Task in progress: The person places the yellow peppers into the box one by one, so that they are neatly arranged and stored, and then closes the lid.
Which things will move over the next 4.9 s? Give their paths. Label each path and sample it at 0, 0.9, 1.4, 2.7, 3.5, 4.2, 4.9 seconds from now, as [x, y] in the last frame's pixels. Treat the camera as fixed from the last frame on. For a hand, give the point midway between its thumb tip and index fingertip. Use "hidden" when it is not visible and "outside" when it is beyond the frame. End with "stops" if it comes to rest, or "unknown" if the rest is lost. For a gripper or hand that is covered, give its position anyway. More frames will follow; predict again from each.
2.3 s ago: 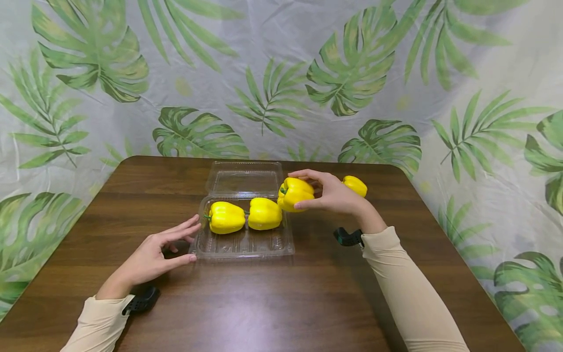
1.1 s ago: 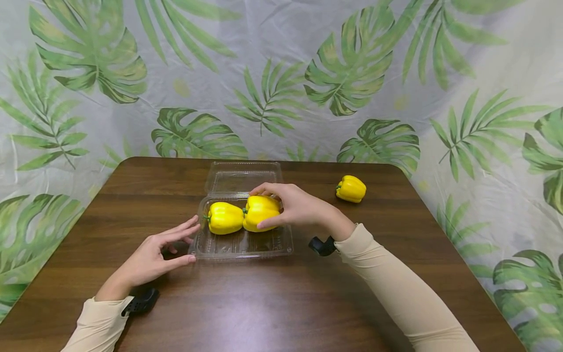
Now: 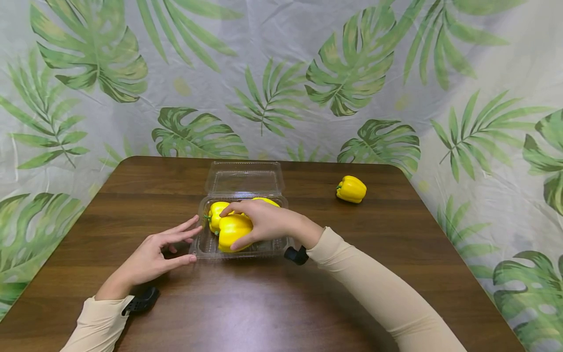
right hand: [231, 232] [225, 235] [230, 233] [233, 236] [261, 205] [332, 177] [349, 181]

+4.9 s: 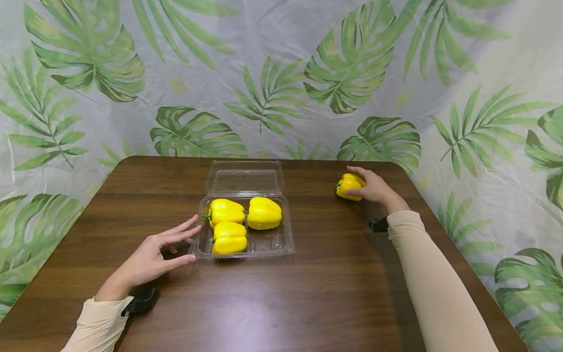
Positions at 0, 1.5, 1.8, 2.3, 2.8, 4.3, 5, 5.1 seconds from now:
yellow bell pepper: [350, 187] [351, 187] [347, 185] [337, 184] [323, 184] [288, 208] [280, 219] [280, 220]
right hand: [349, 179] [350, 182] [346, 181] [335, 178] [322, 180] [285, 207] [278, 218] [277, 219]

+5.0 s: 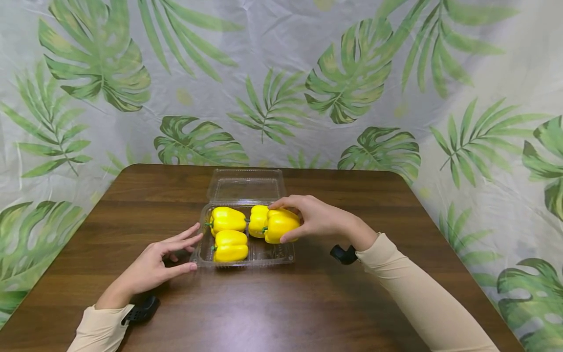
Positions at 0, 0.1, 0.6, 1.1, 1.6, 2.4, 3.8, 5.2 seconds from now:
yellow bell pepper: [281, 226] [281, 227] [273, 236] [269, 242] [268, 245] [269, 244] [281, 239] [281, 239]
clear plastic clamshell box: [246, 227] [246, 227] [246, 227] [246, 227] [246, 227] [246, 227] [246, 227] [257, 217]
left hand: [205, 249] [205, 249] [205, 250] [205, 249] [205, 249] [208, 247] [218, 201] [224, 202]
right hand: [279, 225] [278, 226] [271, 235] [265, 240] [268, 241] [270, 240] [299, 200] [297, 197]

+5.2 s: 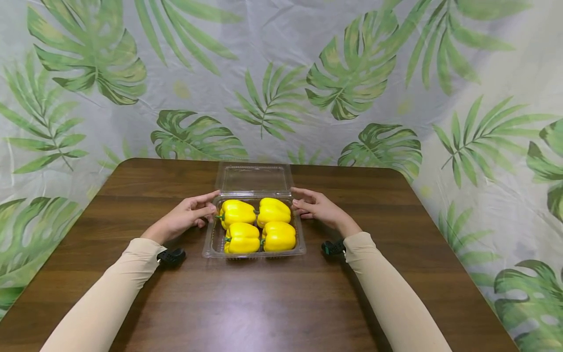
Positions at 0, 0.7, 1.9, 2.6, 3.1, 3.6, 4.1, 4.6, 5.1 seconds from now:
clear plastic clamshell box: [255, 217] [256, 216] [256, 213] [256, 215] [256, 218] [254, 222] [254, 227] [257, 229] [259, 230]
left hand: [222, 199] [222, 197] [218, 182] [216, 176] [212, 178] [206, 195] [210, 213] [215, 230] [217, 239]
right hand: [296, 195] [298, 192] [299, 177] [303, 171] [306, 175] [310, 193] [310, 215] [311, 234] [310, 239]

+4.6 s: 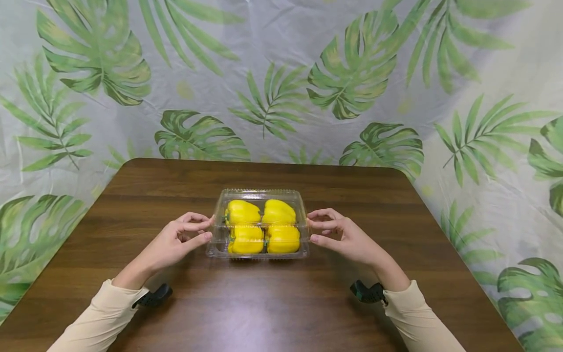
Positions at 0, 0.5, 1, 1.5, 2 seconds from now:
left hand: [218, 227] [220, 237] [221, 237] stops

